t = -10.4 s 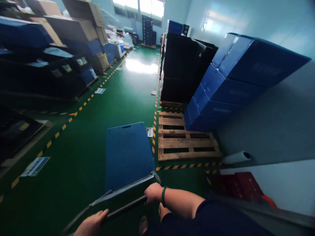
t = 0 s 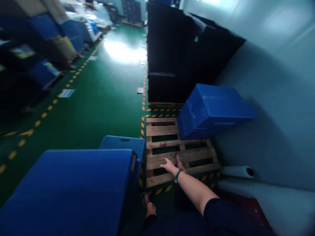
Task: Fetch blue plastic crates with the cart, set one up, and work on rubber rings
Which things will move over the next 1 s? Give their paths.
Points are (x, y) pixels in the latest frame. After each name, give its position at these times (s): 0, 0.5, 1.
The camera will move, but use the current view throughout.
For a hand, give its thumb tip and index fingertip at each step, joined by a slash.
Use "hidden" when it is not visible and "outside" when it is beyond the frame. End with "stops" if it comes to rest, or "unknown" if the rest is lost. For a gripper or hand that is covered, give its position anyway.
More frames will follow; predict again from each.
right hand: (160, 165)/(162, 158) (234, 125)/(237, 127) (248, 112)/(256, 113)

